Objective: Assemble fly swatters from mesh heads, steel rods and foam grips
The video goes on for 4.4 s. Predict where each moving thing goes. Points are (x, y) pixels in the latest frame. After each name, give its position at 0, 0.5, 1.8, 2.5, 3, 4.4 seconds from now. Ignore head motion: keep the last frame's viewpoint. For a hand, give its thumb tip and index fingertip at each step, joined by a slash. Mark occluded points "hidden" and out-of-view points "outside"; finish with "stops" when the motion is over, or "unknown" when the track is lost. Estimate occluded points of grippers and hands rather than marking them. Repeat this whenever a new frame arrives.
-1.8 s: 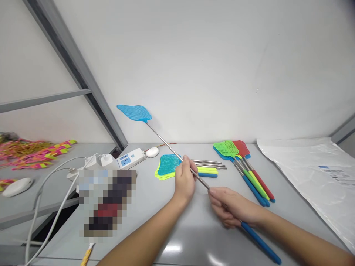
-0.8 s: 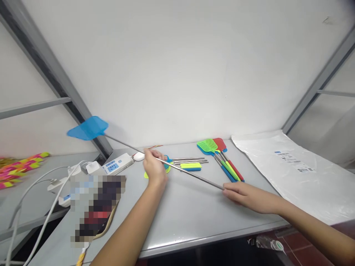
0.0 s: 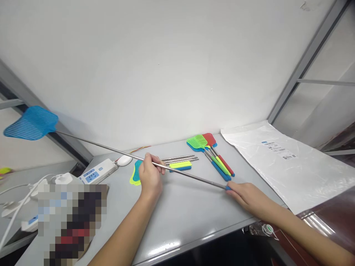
blue telescopic fly swatter: (141, 160) (147, 161) (143, 161) (152, 178) (163, 171) (210, 140)
left hand: (151, 154)/(157, 163) (150, 154)/(157, 166) (161, 156)/(170, 172) (89, 158)/(111, 161) (127, 151)/(139, 156) (185, 165)/(190, 171)
right hand: (226, 190)/(232, 196) (230, 190)/(231, 193) (218, 191)/(225, 198) (226, 196)/(231, 200) (225, 192)/(231, 197) (221, 147)/(223, 150)

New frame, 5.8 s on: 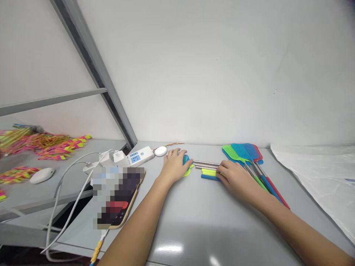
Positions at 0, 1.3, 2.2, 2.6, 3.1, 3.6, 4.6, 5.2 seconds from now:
blue mesh head: (183, 160) (178, 165) (181, 196) stops
steel rod: hidden (221, 160) (224, 158) (231, 171) (233, 176) (242, 170) (238, 182) (251, 171)
blue foam grip: (210, 177) (210, 177) (210, 177) (215, 178) (218, 181) (221, 185) (225, 191) (230, 188)
left hand: (191, 159)/(187, 153) (186, 162)/(186, 162) (206, 192)/(202, 196) (205, 178)/(203, 176) (210, 184)/(209, 182) (222, 169)/(221, 170) (241, 188)/(237, 198) (241, 195)/(241, 186)
right hand: (218, 173)/(221, 178) (227, 167)/(231, 169) (229, 163)/(240, 170) (241, 156)/(248, 165) (240, 156)/(248, 167) (255, 150)/(260, 161) (234, 173)/(238, 178) (250, 164)/(250, 180)

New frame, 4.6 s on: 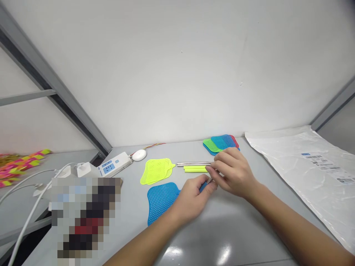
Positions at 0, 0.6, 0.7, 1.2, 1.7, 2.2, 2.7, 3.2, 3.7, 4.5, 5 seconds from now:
steel rod: (214, 176) (221, 164) (223, 164) (213, 160) (211, 164) (224, 163) (234, 153) (227, 154) (228, 159) (231, 156) (232, 157)
blue foam grip: (203, 187) (209, 183) (210, 182) (208, 178) (207, 181) (214, 179) (220, 178) (219, 179) (223, 184) (221, 180) (221, 180)
left hand: (217, 182)/(216, 191) (219, 188)/(218, 179) (216, 188)/(217, 178) (210, 184)/(211, 184) (210, 186)/(213, 182) (213, 190)/(209, 188) (215, 192)/(207, 196) (211, 195)/(207, 203) (223, 201)/(208, 209) (218, 194)/(208, 202) (217, 194)/(207, 202)
right hand: (210, 168)/(213, 172) (219, 157)/(221, 172) (222, 150)/(230, 171) (208, 149)/(217, 168) (206, 155)/(214, 173) (221, 150)/(230, 170) (235, 135)/(241, 151) (231, 136)/(234, 150) (228, 140)/(230, 150) (237, 137)/(236, 149) (237, 136)/(237, 149)

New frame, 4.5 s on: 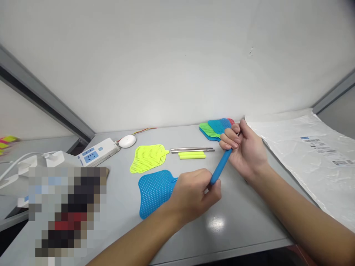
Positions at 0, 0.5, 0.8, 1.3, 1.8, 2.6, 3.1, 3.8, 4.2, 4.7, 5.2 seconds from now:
blue mesh head: (156, 191) (156, 191) (156, 191) (156, 191) (156, 191) (159, 201) (160, 200) (161, 199) stops
steel rod: (233, 142) (235, 142) (235, 143) (234, 141) (230, 143) (198, 175) (197, 175) (197, 175) (198, 174) (199, 173) (201, 174)
blue foam grip: (220, 168) (220, 168) (220, 169) (221, 164) (221, 169) (229, 172) (226, 164) (229, 161) (227, 159) (226, 158) (228, 161)
left hand: (216, 183)/(205, 192) (215, 183)/(205, 193) (216, 185)/(206, 194) (216, 182)/(211, 194) (203, 178)/(209, 186) (176, 191)/(177, 184) (176, 185)/(178, 183) (177, 188)/(181, 186) (178, 190)/(180, 186) (181, 187)/(182, 185) (184, 187)/(183, 185)
right hand: (242, 119)/(241, 133) (242, 117)/(242, 134) (245, 116)/(243, 133) (244, 115)/(242, 132) (233, 119)/(234, 131) (197, 180)/(185, 178) (199, 177)/(185, 179) (199, 176)/(190, 180) (202, 174)/(192, 180) (202, 175)/(194, 182) (203, 178)/(195, 181)

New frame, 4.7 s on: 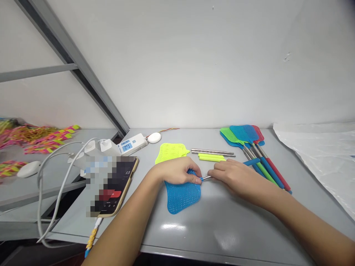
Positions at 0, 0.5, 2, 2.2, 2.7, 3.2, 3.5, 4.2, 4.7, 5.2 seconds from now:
blue mesh head: (183, 192) (183, 191) (180, 148) (179, 141) (180, 135) (188, 137) (172, 128) (150, 122) (201, 135) (198, 135)
steel rod: (219, 174) (220, 176) (216, 157) (215, 154) (210, 159) (211, 167) (200, 163) (215, 193) (225, 182) (228, 182)
blue foam grip: (250, 163) (251, 167) hidden hidden (227, 172) (237, 205) (238, 209) (244, 237) (255, 228) (261, 227)
left hand: (201, 183)/(202, 182) (204, 184)/(202, 182) (187, 141)/(188, 142) (171, 124)/(180, 130) (198, 143)/(209, 150) (200, 143)/(213, 156) (184, 134)/(196, 146) (160, 124)/(166, 134) (205, 142)/(223, 154) (210, 145)/(228, 158)
right hand: (222, 176)/(213, 181) (222, 179)/(213, 181) (222, 159)/(224, 165) (225, 156)/(226, 163) (213, 167)/(217, 174) (206, 163)/(214, 179) (206, 168)/(217, 187) (201, 178)/(211, 197) (210, 162)/(217, 179) (210, 161)/(220, 178)

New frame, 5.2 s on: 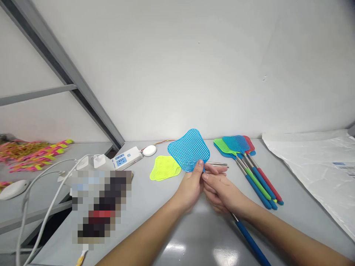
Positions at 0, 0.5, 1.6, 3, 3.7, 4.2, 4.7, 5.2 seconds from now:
blue mesh head: (190, 151) (189, 149) (193, 150) (161, 126) (134, 114) (105, 119) (120, 121) (90, 106)
steel rod: (221, 197) (211, 195) (216, 194) (199, 174) (194, 167) (197, 175) (207, 168) (189, 159)
blue foam grip: (253, 243) (233, 243) (239, 243) (251, 243) (266, 241) outside outside hidden
left hand: (202, 160)/(220, 172) (199, 158)/(216, 173) (207, 165)/(216, 168) (189, 153)/(200, 163) (187, 153)/(199, 166) (160, 144)/(169, 153) (193, 156)/(206, 165) (190, 155)/(203, 164)
right hand: (203, 175)/(213, 192) (203, 172)/(202, 190) (206, 171)/(209, 190) (202, 177)/(208, 192) (204, 178)/(214, 193) (240, 206)/(256, 223) (273, 210)/(272, 214) (269, 206)/(273, 212)

